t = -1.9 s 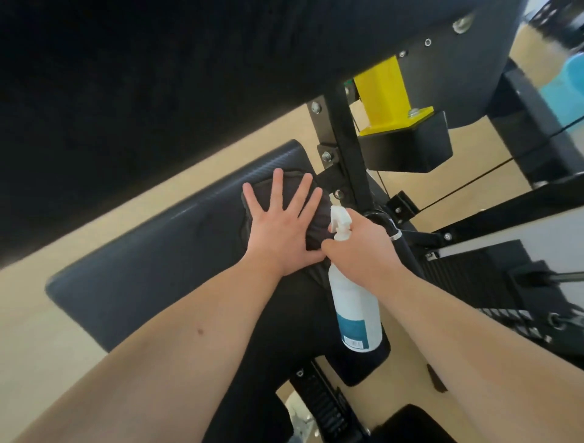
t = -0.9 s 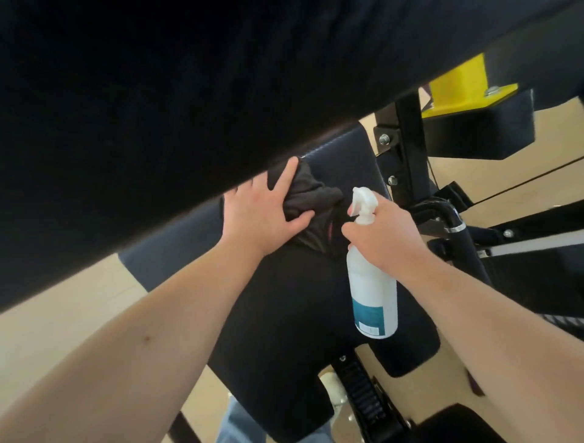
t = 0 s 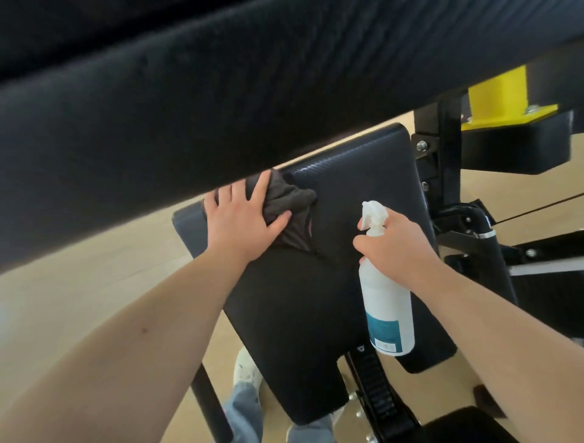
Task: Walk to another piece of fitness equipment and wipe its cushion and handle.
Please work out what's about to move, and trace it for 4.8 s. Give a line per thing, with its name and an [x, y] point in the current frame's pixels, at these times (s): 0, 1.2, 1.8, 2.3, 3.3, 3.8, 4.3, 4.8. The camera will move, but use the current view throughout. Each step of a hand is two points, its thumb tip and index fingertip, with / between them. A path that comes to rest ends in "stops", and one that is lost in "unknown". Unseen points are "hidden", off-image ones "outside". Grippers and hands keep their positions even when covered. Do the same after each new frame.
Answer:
dark gray rag: [278, 206] [221, 221] [260, 214] [295, 212] [279, 209] [258, 324] [220, 210] [220, 222]
white spray bottle with teal label: [385, 290] [308, 356] [348, 325] [371, 319] [360, 334] [308, 343] [287, 351] [296, 441]
left hand: [285, 208]/[264, 169] [258, 243]/[253, 206] [301, 220]/[286, 179] [324, 226]/[320, 178] [307, 218]/[295, 176] [279, 351]/[289, 309] [218, 211]/[209, 185] [229, 234]/[229, 200]
right hand: [359, 234]/[367, 228] [280, 291]/[288, 284] [317, 272]/[325, 261] [343, 265]/[350, 260] [332, 281]/[334, 273] [277, 287]/[280, 281] [263, 293]/[265, 288] [276, 371]/[283, 361]

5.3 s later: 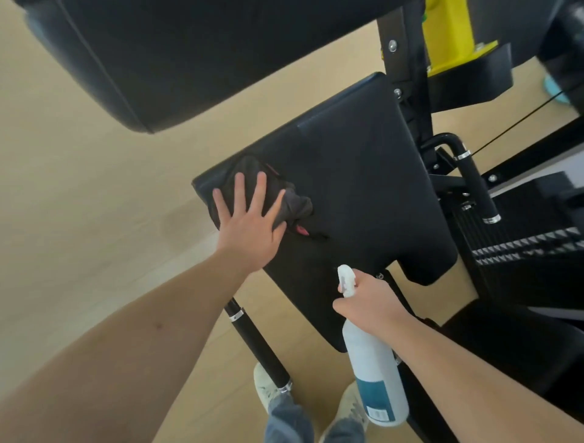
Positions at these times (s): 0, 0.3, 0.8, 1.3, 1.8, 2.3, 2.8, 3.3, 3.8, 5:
dark gray rag: [263, 194] [331, 298] [327, 270] [331, 295] [323, 273] [358, 305] [337, 319] [359, 300] [351, 249] [378, 253]
white spray bottle with teal label: [370, 356] [400, 348] [390, 372] [384, 399] [382, 434] [388, 418] [398, 415] [402, 407] [398, 408] [419, 346]
left hand: [286, 217]/[281, 185] [354, 329]/[364, 299] [345, 279]/[338, 242] [336, 306]/[339, 269] [339, 286]/[334, 248] [380, 327]/[390, 297] [330, 361]/[334, 342] [377, 327]/[371, 299] [362, 257]/[364, 225] [401, 298]/[410, 259]
right hand: [338, 297]/[346, 290] [372, 287]/[383, 280] [369, 308]/[383, 306] [366, 333]/[380, 328] [378, 358]/[388, 357] [383, 348]/[390, 343] [394, 347]/[405, 344] [399, 341]/[410, 341] [386, 342]/[401, 340] [412, 291]/[432, 292]

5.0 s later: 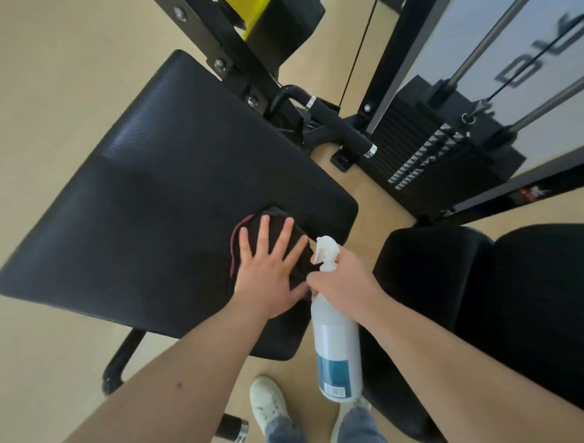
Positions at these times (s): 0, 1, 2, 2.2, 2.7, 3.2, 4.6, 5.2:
dark gray rag: [272, 245] [229, 178] [176, 212] [201, 235] [276, 375] outside hidden hidden
white spray bottle with teal label: [334, 329] [310, 306] [285, 344] [286, 356] [315, 402] outside hidden hidden
left hand: [313, 278]/[306, 234] [218, 177]/[208, 138] [169, 224]/[154, 185] [201, 255]/[187, 219] [278, 383]/[280, 362] outside unknown
right hand: [309, 272]/[324, 266] [285, 258]/[287, 253] [248, 297]/[255, 292] [247, 304]/[256, 299] [261, 353]/[264, 336] [254, 442]/[251, 421] unknown

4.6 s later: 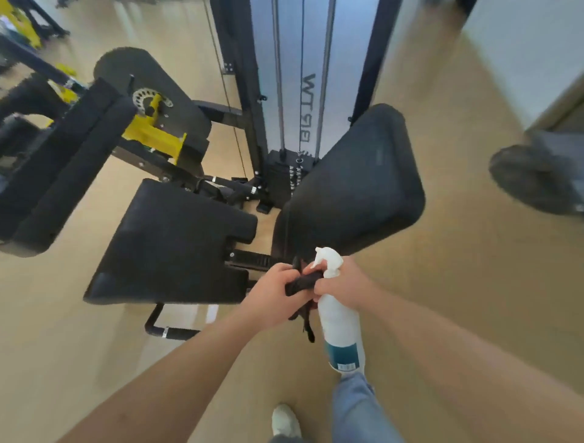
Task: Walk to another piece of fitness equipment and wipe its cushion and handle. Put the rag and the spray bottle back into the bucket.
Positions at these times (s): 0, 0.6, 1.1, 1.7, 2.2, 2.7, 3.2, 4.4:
dark gray rag: [304, 292] [498, 272] [543, 170] [506, 82] [456, 41] [380, 18] [327, 7] [288, 77]
white spray bottle with teal label: [339, 318] [543, 282] outside [538, 80] [496, 25] [403, 3] [340, 0] [300, 88]
left hand: [318, 287]/[312, 288] [491, 271]/[493, 255] [538, 175]/[529, 169] [504, 81]/[502, 73] [456, 34]/[454, 36] [379, 9]/[376, 16] [324, 0]/[321, 5] [286, 76]/[285, 77]
right hand: [309, 283]/[307, 276] [530, 253]/[521, 245] [574, 165]/[565, 160] [525, 67]/[522, 67] [480, 1]/[480, 13] outside outside [306, 86]/[306, 87]

